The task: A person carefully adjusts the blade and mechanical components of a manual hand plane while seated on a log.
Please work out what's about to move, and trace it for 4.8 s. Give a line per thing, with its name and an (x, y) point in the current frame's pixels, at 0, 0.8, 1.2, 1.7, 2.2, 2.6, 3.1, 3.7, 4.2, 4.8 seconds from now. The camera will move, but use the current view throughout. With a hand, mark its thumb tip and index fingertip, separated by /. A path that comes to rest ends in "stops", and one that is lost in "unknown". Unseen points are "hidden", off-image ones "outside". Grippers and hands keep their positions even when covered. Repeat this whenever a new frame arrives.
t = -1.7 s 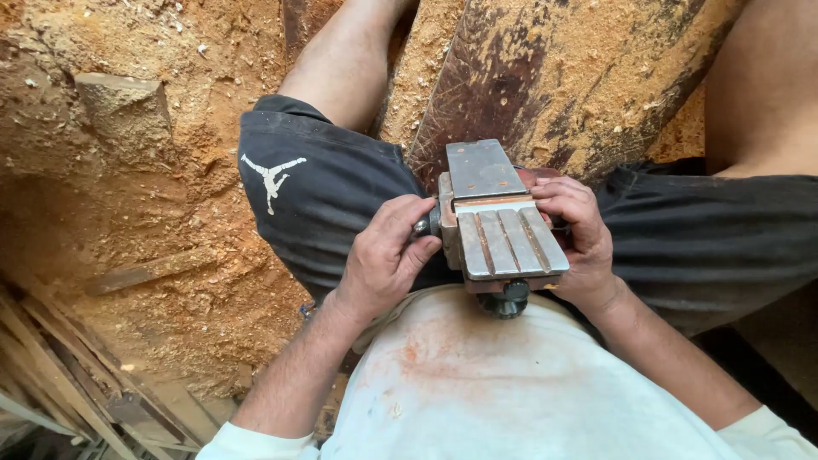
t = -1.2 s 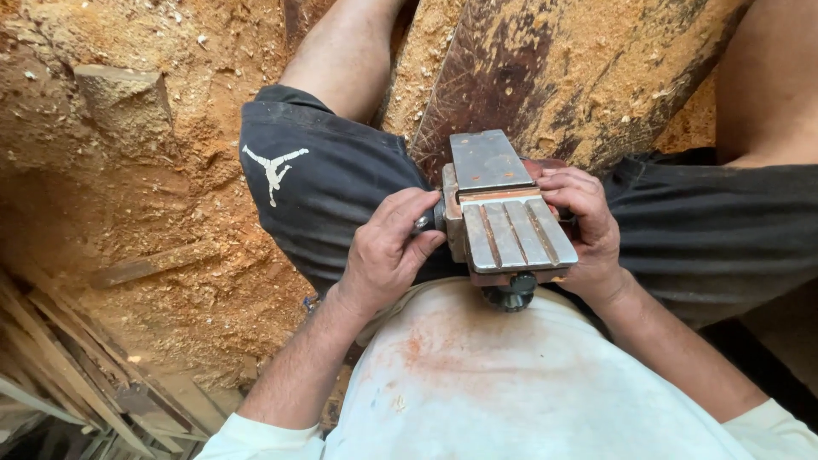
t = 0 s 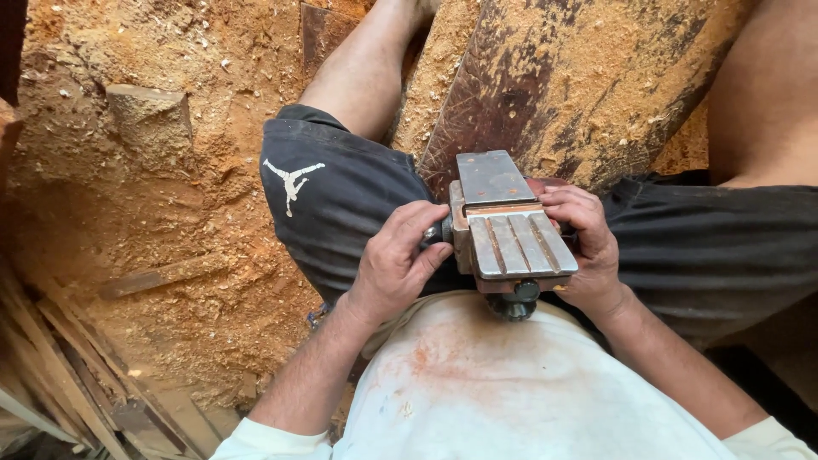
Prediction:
small metal socket wrench: (426, 236) (426, 233) (427, 234) (428, 234) (425, 232) (434, 228) (442, 225) (441, 226) (443, 227) (434, 230)
left hand: (449, 243)/(444, 205) (449, 243)/(444, 205) (449, 243)/(445, 207) (451, 242)/(448, 204) (444, 242)/(441, 205) (445, 241)/(451, 200) (452, 242)/(465, 200) (452, 242)/(466, 202) (453, 242)/(465, 201) (452, 242)/(452, 203)
right hand: (528, 289)/(549, 212) (528, 285)/(548, 211) (528, 286)/(558, 201) (542, 194)/(539, 202) (537, 194)/(540, 202) (539, 193)/(541, 203) (541, 192)/(542, 201) (536, 195)/(544, 201) (534, 193)/(544, 198) (545, 192)/(545, 198)

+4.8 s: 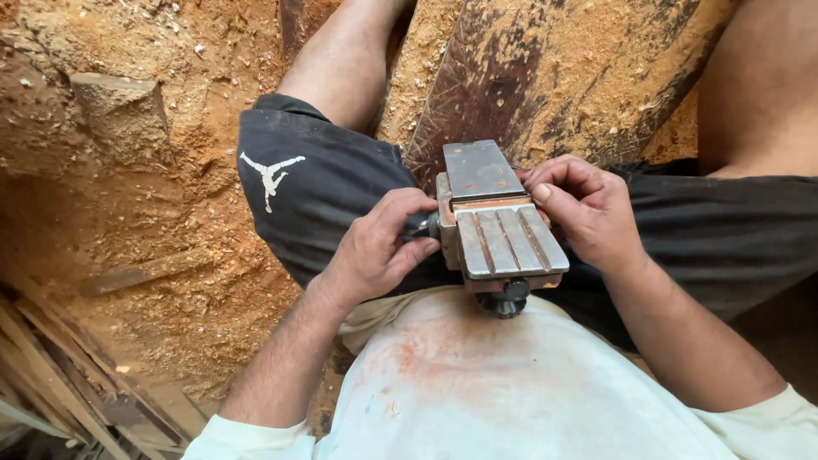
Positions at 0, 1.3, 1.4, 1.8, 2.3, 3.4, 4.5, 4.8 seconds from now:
small metal socket wrench: (419, 227) (419, 227) (420, 227) (419, 228) (420, 227) (415, 187) (484, 195) (483, 196)
left hand: (438, 240)/(437, 199) (438, 240)/(437, 203) (438, 241)/(436, 204) (437, 241)/(436, 204) (439, 241)/(437, 204) (412, 195)/(430, 180) (466, 200)/(464, 194) (474, 200)/(471, 209)
right hand: (533, 186)/(534, 192) (530, 188)/(533, 196) (529, 189)/(532, 197) (529, 188)/(533, 197) (534, 189)/(529, 185) (508, 242)/(510, 197) (511, 239)/(503, 205) (512, 239)/(500, 205)

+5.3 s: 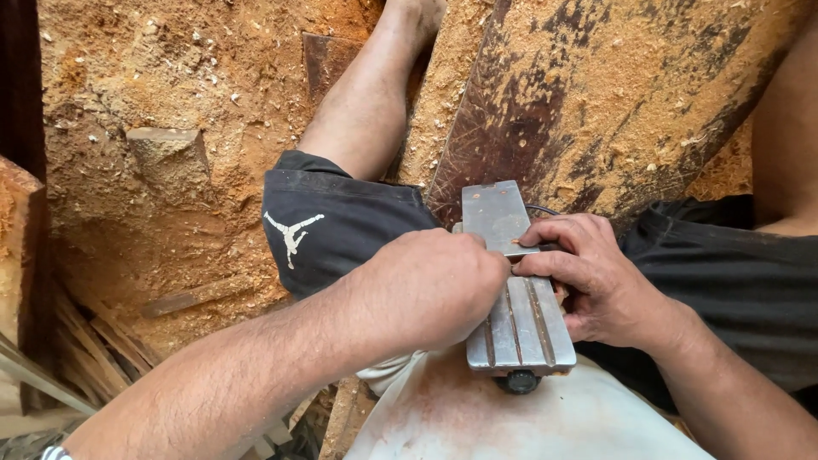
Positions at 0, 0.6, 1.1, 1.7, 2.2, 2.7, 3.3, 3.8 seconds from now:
small metal socket wrench: (489, 270) (486, 273) (483, 276) (491, 271) hidden hidden (500, 277) (428, 234)
left hand: (480, 278)/(478, 289) (471, 286)/(478, 283) (469, 287)/(481, 279) (468, 281)/(461, 275) (501, 289)/(485, 287) (495, 291)/(486, 286) (477, 294)/(480, 286) (422, 254)/(439, 240)
right hand: (524, 326)/(516, 271) (531, 338)/(513, 272) (525, 328)/(511, 274) (530, 324)/(517, 271) (526, 335)/(513, 271) (530, 336)/(513, 272) (539, 353)/(516, 276) (546, 288)/(552, 257)

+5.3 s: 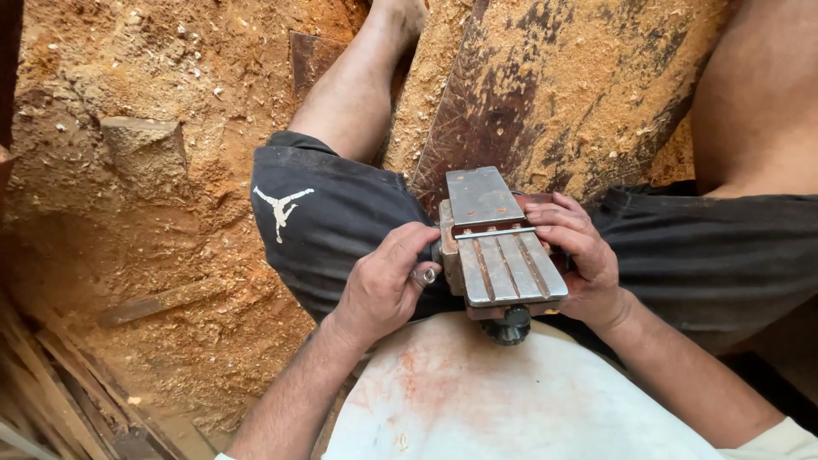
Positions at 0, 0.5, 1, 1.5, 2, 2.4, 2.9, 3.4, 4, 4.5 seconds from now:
right hand: (517, 315)/(536, 231) (518, 313)/(537, 233) (514, 312)/(537, 233) (515, 298)/(536, 230) (514, 281)/(534, 228) (514, 293)/(534, 229) (520, 303)/(536, 228) (517, 311)/(535, 232) (522, 313)/(537, 233) (520, 262)/(531, 217)

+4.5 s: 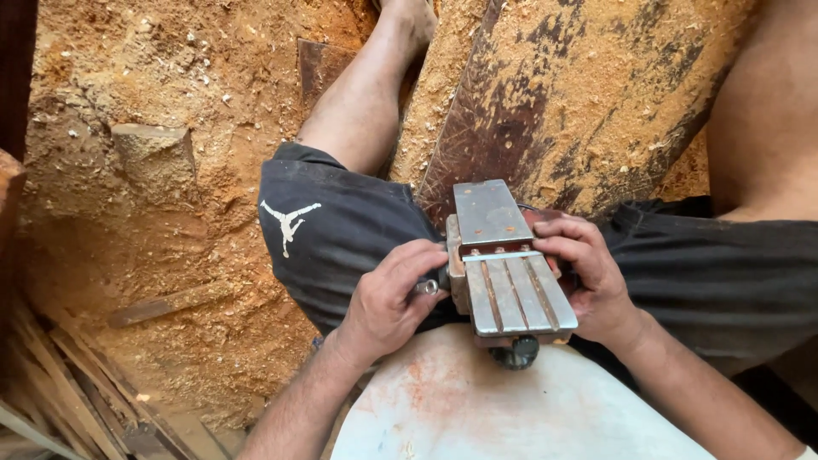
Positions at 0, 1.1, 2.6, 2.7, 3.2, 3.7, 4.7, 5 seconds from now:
red planer with metal sole: (500, 257) (514, 247) (513, 251) stops
small metal socket wrench: (424, 286) (524, 230) hidden hidden (519, 247) (530, 242) (520, 248) (517, 250)
left hand: (447, 287)/(446, 251) (502, 240)/(501, 238) (530, 250)/(514, 268) (523, 253)/(505, 265) (490, 253)/(491, 247) (506, 248)/(494, 251) (523, 262)/(510, 273) (483, 263)/(478, 265)

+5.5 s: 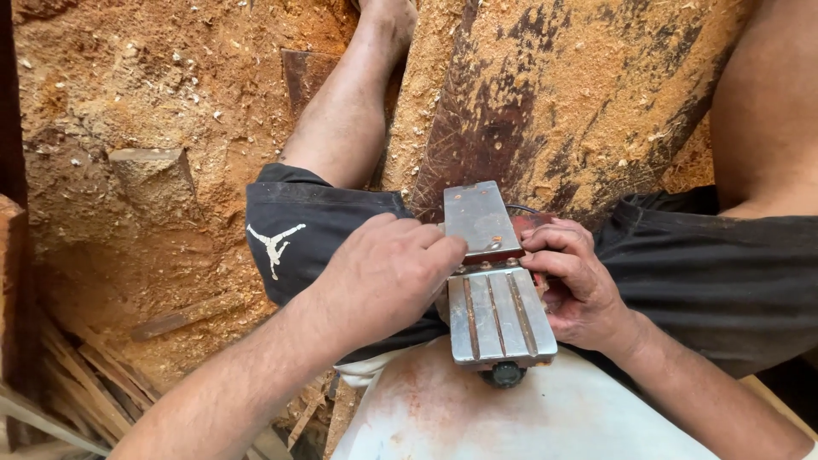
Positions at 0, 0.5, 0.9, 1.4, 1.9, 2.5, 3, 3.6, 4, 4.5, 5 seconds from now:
red planer with metal sole: (491, 267) (492, 267) (491, 267) (488, 268) (490, 270) (487, 273) (483, 272) (482, 273) (477, 274) (484, 272) (478, 277)
small metal socket wrench: (478, 250) hidden hidden hidden hidden hidden hidden hidden (434, 281) (441, 280) (377, 223)
left hand: (440, 265)/(444, 261) (491, 267)/(480, 274) (547, 279)/(535, 287) (565, 275)/(552, 300) (520, 284)/(504, 292) (504, 265)/(494, 264) (432, 283)/(430, 285) (417, 295)/(417, 297) (398, 286)/(401, 292) (410, 279)/(407, 293) (355, 249)/(349, 233)
right hand: (520, 287)/(527, 263) (521, 285)/(529, 265) (524, 296)/(534, 264) (525, 296)/(535, 258) (515, 311)/(526, 268) (520, 292)/(524, 270) (515, 289)/(506, 264) (510, 293)/(506, 264) (505, 302)/(506, 264) (509, 310)/(520, 261) (495, 361)/(517, 264)

